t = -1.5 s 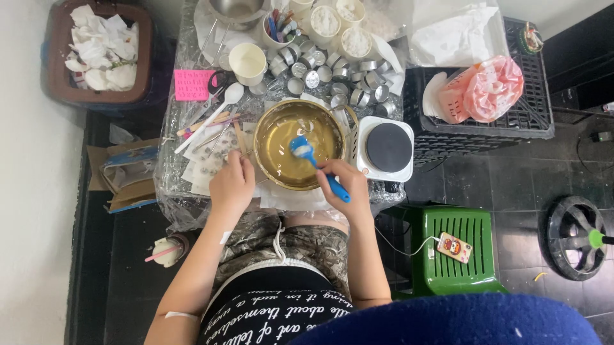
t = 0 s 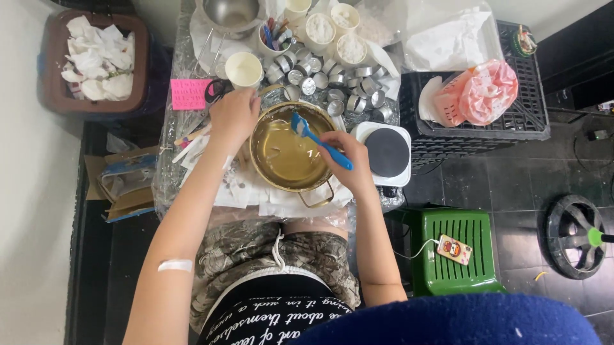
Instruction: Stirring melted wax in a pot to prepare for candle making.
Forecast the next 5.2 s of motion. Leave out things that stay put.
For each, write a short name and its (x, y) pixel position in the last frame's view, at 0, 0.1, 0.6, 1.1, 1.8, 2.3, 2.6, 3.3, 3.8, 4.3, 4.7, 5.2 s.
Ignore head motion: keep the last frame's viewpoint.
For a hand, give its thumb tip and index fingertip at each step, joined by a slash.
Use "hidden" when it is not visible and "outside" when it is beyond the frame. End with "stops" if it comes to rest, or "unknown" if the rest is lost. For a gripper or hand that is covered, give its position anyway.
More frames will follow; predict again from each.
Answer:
blue silicone spatula: (321, 143) (323, 136) (315, 133) (294, 156) (295, 156) (292, 155) (295, 158) (314, 157) (320, 157) (303, 162) (338, 150) (318, 142)
left hand: (258, 99)/(254, 98) (264, 89)/(262, 87) (248, 103)/(244, 106) (234, 141)/(234, 123) (234, 144)/(234, 124) (236, 145)/(234, 125) (236, 146)/(234, 126) (240, 152)/(234, 132) (240, 154)/(235, 132) (241, 158)/(232, 135) stops
right hand: (320, 148)/(323, 136) (323, 140)/(325, 132) (325, 130)/(319, 125) (301, 151)/(293, 154) (306, 150)/(297, 154) (298, 150)/(291, 154) (303, 152)/(297, 155) (318, 150)/(313, 152) (320, 154)/(323, 154) (299, 157)/(305, 161) (347, 130)/(339, 145) (319, 122)/(324, 136)

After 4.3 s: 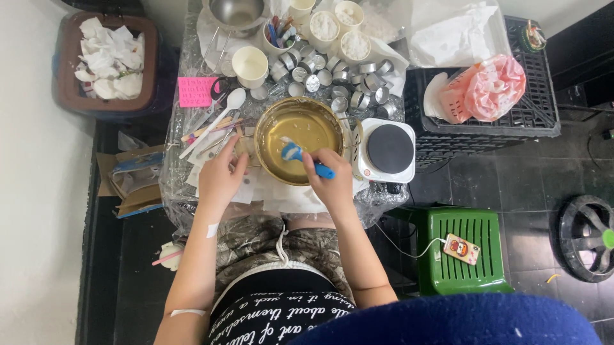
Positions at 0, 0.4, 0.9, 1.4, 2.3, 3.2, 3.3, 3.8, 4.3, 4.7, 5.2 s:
blue silicone spatula: (307, 161) (342, 149) (322, 141) (321, 135) (306, 147) (319, 142) (305, 146) (308, 138) (301, 159) (296, 139) (286, 166)
left hand: (247, 158)/(238, 136) (247, 159)/(238, 137) (248, 159)/(238, 138) (248, 159)/(238, 138) (249, 159)/(239, 137) (249, 161)/(238, 138) (249, 161)/(238, 138) (252, 163)/(239, 142) (253, 163)/(240, 143) (255, 168)/(242, 147) (257, 167)/(241, 144)
right hand: (304, 156)/(309, 160) (351, 129)/(344, 144) (322, 121)/(328, 136) (319, 113)/(322, 125) (302, 130)/(305, 139) (319, 138)/(324, 140) (306, 141)/(310, 142) (307, 138)/(308, 132) (303, 165)/(300, 159) (292, 151)/(289, 142) (285, 168)/(282, 162)

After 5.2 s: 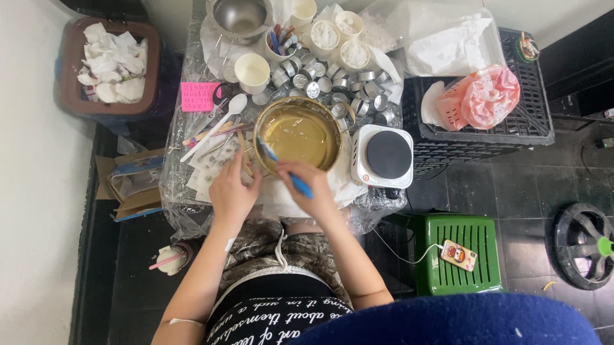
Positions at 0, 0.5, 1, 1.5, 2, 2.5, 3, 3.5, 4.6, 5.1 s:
blue silicone spatula: (285, 170) (303, 140) (298, 161) (300, 167) (299, 166) (301, 155) (310, 159) (305, 154) (306, 171) (285, 168)
left hand: (256, 171)/(241, 148) (254, 173)/(243, 151) (255, 172)/(246, 152) (254, 172)/(253, 160) (256, 172)/(254, 159) (256, 174)/(253, 155) (250, 171)/(235, 146) (249, 173)/(241, 174) (231, 145)/(233, 143) (232, 147)/(231, 143)
right hand: (284, 172)/(281, 166) (298, 138)/(299, 133) (289, 168)/(299, 163) (297, 170)/(301, 168) (298, 168)/(301, 169) (302, 152)/(304, 158) (309, 158)/(309, 163) (303, 153)/(305, 160) (311, 160)/(311, 169) (279, 175)/(288, 176)

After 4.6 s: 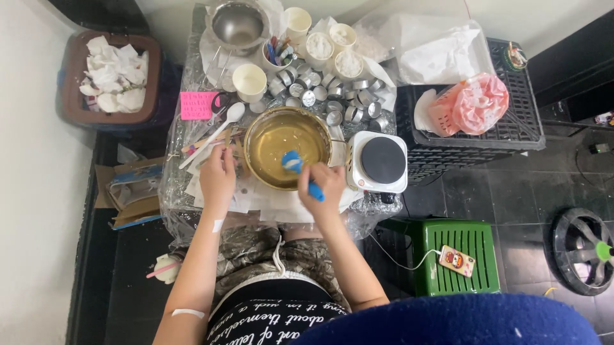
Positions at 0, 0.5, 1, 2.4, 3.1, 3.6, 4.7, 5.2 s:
blue silicone spatula: (304, 176) (284, 173) (302, 168) (305, 156) (299, 165) (329, 180) (331, 142) (335, 136)
left hand: (230, 151)/(232, 150) (231, 154)/(231, 150) (230, 155)/(230, 151) (232, 156)/(231, 151) (233, 154)/(231, 151) (231, 156)/(231, 154) (241, 161)/(233, 165) (242, 162)/(236, 165)
right hand: (310, 165)/(309, 175) (278, 180)/(286, 181) (295, 162)/(302, 167) (297, 155)/(302, 155) (302, 158)/(303, 163) (342, 182)/(330, 182) (336, 147)/(334, 141) (342, 140)/(340, 135)

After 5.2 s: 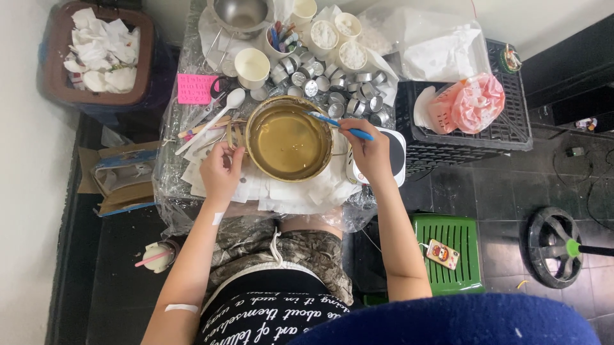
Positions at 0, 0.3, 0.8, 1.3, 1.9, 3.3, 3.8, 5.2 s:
blue silicone spatula: (341, 126) (346, 134) (338, 158) (326, 170) (324, 170) (325, 169) (329, 173) (325, 174)
thin metal scraping tool: hidden hidden hidden hidden hidden hidden (299, 161) (288, 145)
left hand: (243, 148)/(235, 151) (244, 149)/(236, 151) (241, 147)/(234, 151) (210, 136)/(208, 126) (218, 145)/(214, 139) (286, 166)/(285, 163) (294, 168)/(291, 169) (282, 154)/(280, 156)
right hand: (347, 129)/(345, 125) (352, 133)/(351, 131) (361, 164)/(357, 164) (349, 175)/(345, 177) (347, 177)/(344, 177) (349, 180)/(338, 186) (353, 183)/(342, 192) (346, 182)/(335, 192)

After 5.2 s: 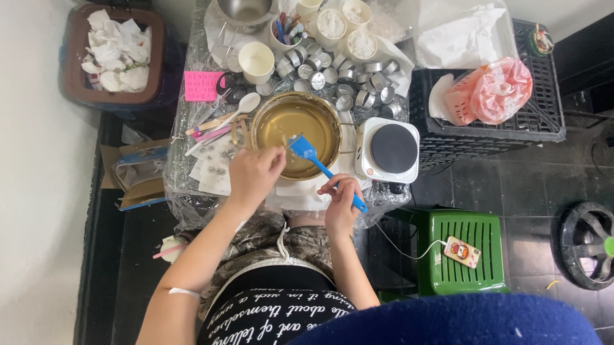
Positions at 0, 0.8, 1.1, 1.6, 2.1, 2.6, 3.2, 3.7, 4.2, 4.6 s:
thin metal scraping tool: (289, 145) (303, 157) (305, 160) (303, 148) (310, 158) (313, 161) (289, 138) (293, 150) (283, 150) (299, 163)
left hand: (283, 153)/(281, 156) (293, 166)/(290, 168) (298, 167)/(295, 170) (296, 158)/(292, 160) (302, 167)/(297, 170) (306, 170)/(302, 172) (279, 151)/(277, 151) (284, 160)/(283, 160) (274, 161)/(269, 163) (289, 173)/(286, 174)
right hand: (350, 181)/(339, 192) (355, 177)/(345, 182) (359, 182)/(346, 188) (358, 180)/(346, 188) (360, 180)/(349, 187) (356, 177)/(345, 184) (356, 186)/(349, 185) (339, 185)/(330, 188) (342, 182)/(329, 188) (322, 200)/(320, 204)

